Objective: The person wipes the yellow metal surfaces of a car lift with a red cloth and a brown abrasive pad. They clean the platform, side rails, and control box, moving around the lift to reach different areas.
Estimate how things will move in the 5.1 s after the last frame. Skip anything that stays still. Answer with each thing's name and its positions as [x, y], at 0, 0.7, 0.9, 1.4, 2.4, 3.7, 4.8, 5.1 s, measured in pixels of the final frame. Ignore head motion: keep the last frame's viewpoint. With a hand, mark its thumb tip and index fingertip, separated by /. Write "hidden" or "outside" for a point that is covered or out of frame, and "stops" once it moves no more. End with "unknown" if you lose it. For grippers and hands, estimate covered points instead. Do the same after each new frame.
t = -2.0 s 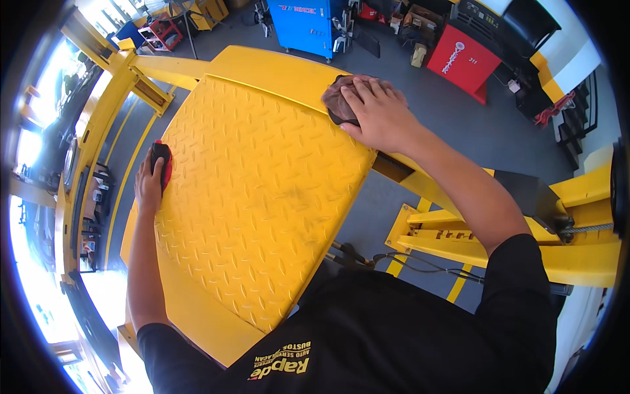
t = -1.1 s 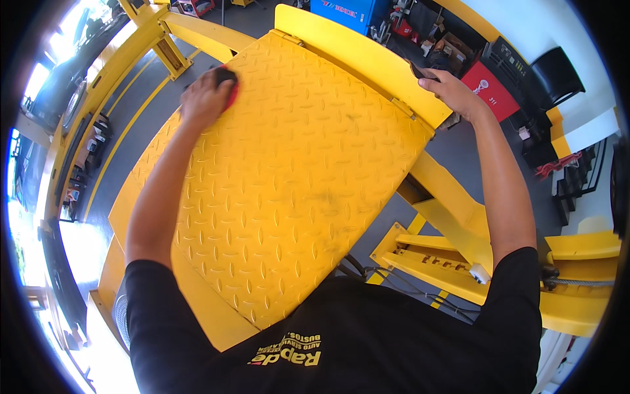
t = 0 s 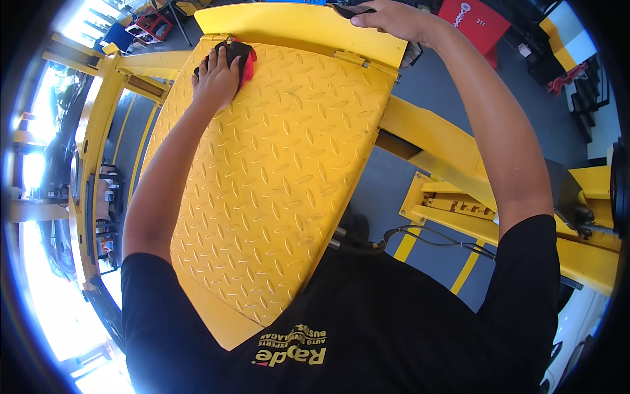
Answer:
red and black cloth: [236, 61] [272, 63] [345, 115] [264, 45] [322, 188] [266, 271] [284, 229] [259, 276]
brown abrasive pad: [352, 11] [359, 8] [368, 10] [364, 11] [360, 8] [401, 272] [425, 289] [437, 270]
yellow hinged wheel-stop flap: [303, 28] [310, 26] [318, 25] [303, 25] [311, 23] stops
left hand: [236, 68]/[233, 54] [291, 74]/[275, 50] [353, 121]/[342, 80] [287, 54]/[269, 35] [333, 219]/[334, 166] [286, 291]/[274, 252] [305, 249]/[289, 205] [280, 292]/[254, 255]
right hand: [349, 22]/[349, 19] [359, 21]/[358, 21] [369, 22]/[365, 18] [367, 23]/[367, 18] [362, 20]/[360, 15] [428, 269]/[416, 253] [460, 287]/[447, 268] [469, 263]/[450, 247]

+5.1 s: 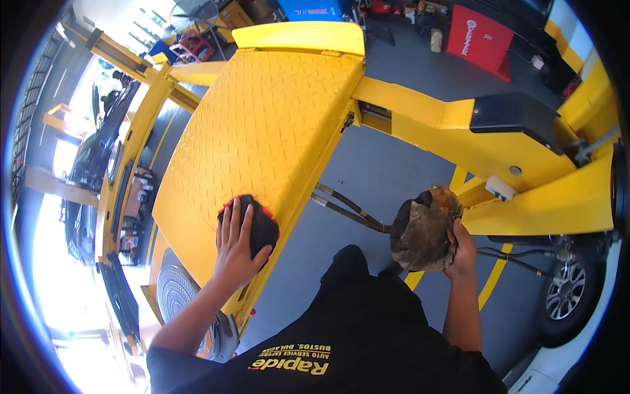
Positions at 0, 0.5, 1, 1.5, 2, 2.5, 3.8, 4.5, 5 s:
red and black cloth: [252, 225] [330, 86] [288, 161] [270, 149] [310, 74] [246, 165] [258, 58] [422, 93] [396, 87]
brown abrasive pad: [426, 231] [366, 190] [409, 208] [396, 195] [397, 210] [396, 190] [436, 245] [470, 289] [486, 289]
left hand: [269, 245]/[249, 203] [351, 87]/[326, 63] [306, 179]/[296, 137] [285, 160]/[275, 122] [322, 79]/[311, 58] [254, 178]/[245, 145] [261, 66]/[261, 57] [430, 107]/[427, 101] [411, 96]/[401, 79]
right hand: [459, 219]/[438, 209] [399, 172]/[376, 173] [440, 194]/[423, 185] [432, 184]/[412, 176] [430, 204]/[415, 198] [428, 175]/[409, 171] [467, 248]/[453, 237] [496, 295]/[487, 282] [511, 288]/[499, 272]

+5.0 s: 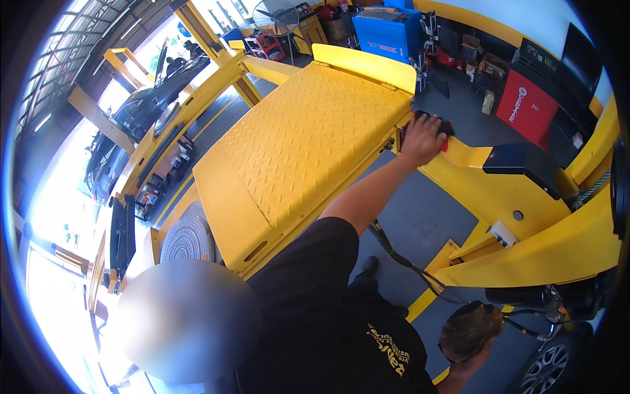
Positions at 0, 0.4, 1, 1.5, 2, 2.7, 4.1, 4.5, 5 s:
red and black cloth: [433, 128] [429, 128] [517, 159] [550, 176] [435, 138] [463, 186] [519, 177] [506, 216] [453, 210]
brown abrasive pad: [470, 331] [479, 318] [466, 291] [461, 290] [487, 306] [491, 326] [489, 329] [489, 337] [490, 336]
left hand: [444, 138]/[439, 122] [439, 137]/[437, 123] [515, 169]/[520, 151] [561, 218]/[568, 193] [438, 146]/[435, 124] [481, 182]/[454, 180] [521, 185]/[516, 178] [500, 227]/[507, 220] [457, 205]/[458, 197]
right hand: [494, 335]/[486, 318] [504, 321]/[495, 306] [492, 295]/[481, 286] [491, 283]/[477, 278] [515, 302]/[502, 295] [516, 323]/[505, 314] [513, 329]/[500, 320] [512, 340]/[502, 330] [512, 339]/[505, 325]

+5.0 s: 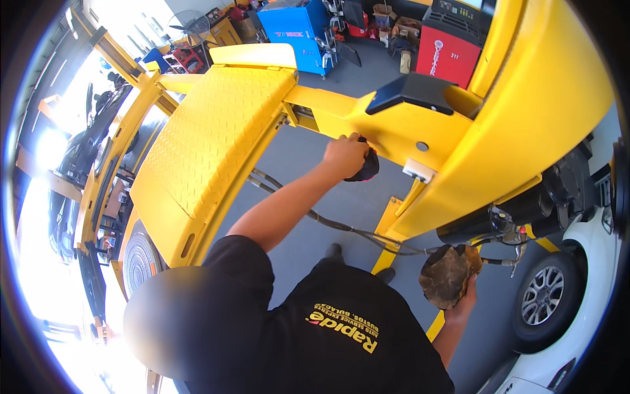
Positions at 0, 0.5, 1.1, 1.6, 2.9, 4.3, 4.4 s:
red and black cloth: [363, 163] [273, 31] [288, 52] [273, 61] hidden [466, 156] [471, 151]
brown abrasive pad: [449, 276] [392, 248] [370, 237] [371, 233] [388, 271] [435, 253] [438, 246]
yellow hinged wheel-stop flap: [254, 55] [254, 58] [256, 53] [249, 65] [250, 72] stops
left hand: [365, 156]/[365, 149] [265, 30]/[264, 24] [285, 58]/[288, 40] [267, 66]/[267, 60] unknown
right hand: [475, 274]/[463, 262] [421, 247]/[411, 238] [395, 241]/[382, 232] [393, 231]/[383, 223] [411, 275]/[400, 265] [463, 271]/[459, 250] [468, 259]/[466, 235]

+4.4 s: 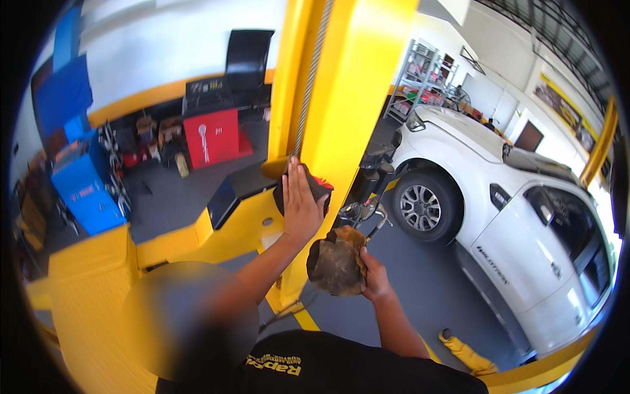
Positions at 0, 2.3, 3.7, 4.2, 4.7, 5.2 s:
red and black cloth: [306, 193] hidden [296, 243] [289, 271] [360, 265] [371, 137]
brown abrasive pad: [338, 262] [347, 294] [403, 304] [387, 278] [400, 252] [434, 212]
left hand: [323, 185]/[299, 157] [372, 49]/[337, 11] [298, 245]/[278, 240] [290, 263]/[283, 261] [348, 264]/[350, 259] [380, 160]/[365, 139]
right hand: [362, 246]/[344, 239] [372, 279]/[354, 274] [421, 286]/[404, 288] [405, 262]/[390, 265] [416, 238]/[402, 241] [442, 199]/[431, 201]

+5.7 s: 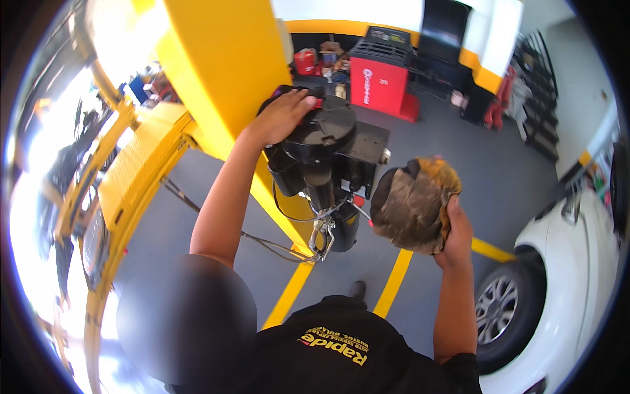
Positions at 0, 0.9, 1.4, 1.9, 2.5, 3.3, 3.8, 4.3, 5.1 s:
red and black cloth: [292, 99] [293, 115] [305, 116] [297, 172] [305, 168] [315, 186] [292, 178] [304, 184] [327, 244]
brown abrasive pad: [414, 205] [355, 137] [362, 144] [364, 102] [327, 132] [366, 139] [356, 129] [377, 169] [327, 146]
left hand: [316, 99]/[307, 91] [303, 121]/[299, 104] [319, 116]/[307, 101] [321, 179]/[296, 162] [309, 170]/[297, 175] [320, 167]/[286, 184] [290, 163]/[281, 171] [340, 206]/[330, 185] [306, 236]/[312, 230]
right hand: [457, 198]/[434, 189] [367, 161]/[352, 140] [366, 171]/[354, 152] [368, 104]/[351, 96] [336, 142]/[321, 132] [361, 139]/[355, 128] [358, 120]/[353, 127] [371, 141]/[362, 155] [336, 188]/[337, 181]

